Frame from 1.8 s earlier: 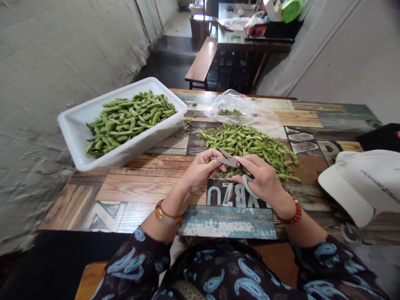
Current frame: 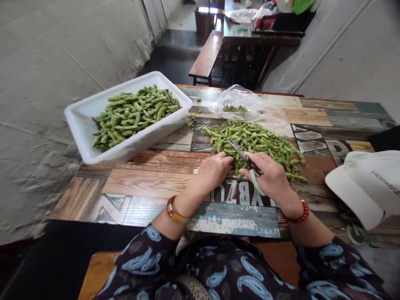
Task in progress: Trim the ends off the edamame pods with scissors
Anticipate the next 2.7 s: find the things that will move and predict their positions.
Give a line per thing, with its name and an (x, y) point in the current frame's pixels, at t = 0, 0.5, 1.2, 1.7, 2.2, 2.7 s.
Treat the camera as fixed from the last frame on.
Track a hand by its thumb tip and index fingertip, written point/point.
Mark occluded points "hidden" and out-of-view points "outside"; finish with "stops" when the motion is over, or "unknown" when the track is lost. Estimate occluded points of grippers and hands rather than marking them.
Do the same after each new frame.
left hand: (230, 166)/(232, 165) (224, 161)/(223, 160) (231, 163)/(227, 162) (233, 162)/(232, 161) (236, 163)/(235, 162) (227, 153)/(222, 152)
right hand: (242, 170)/(242, 154) (243, 168)/(245, 154) (239, 175)/(240, 154) (238, 177)/(238, 156) (238, 178)/(237, 158) (241, 173)/(243, 152)

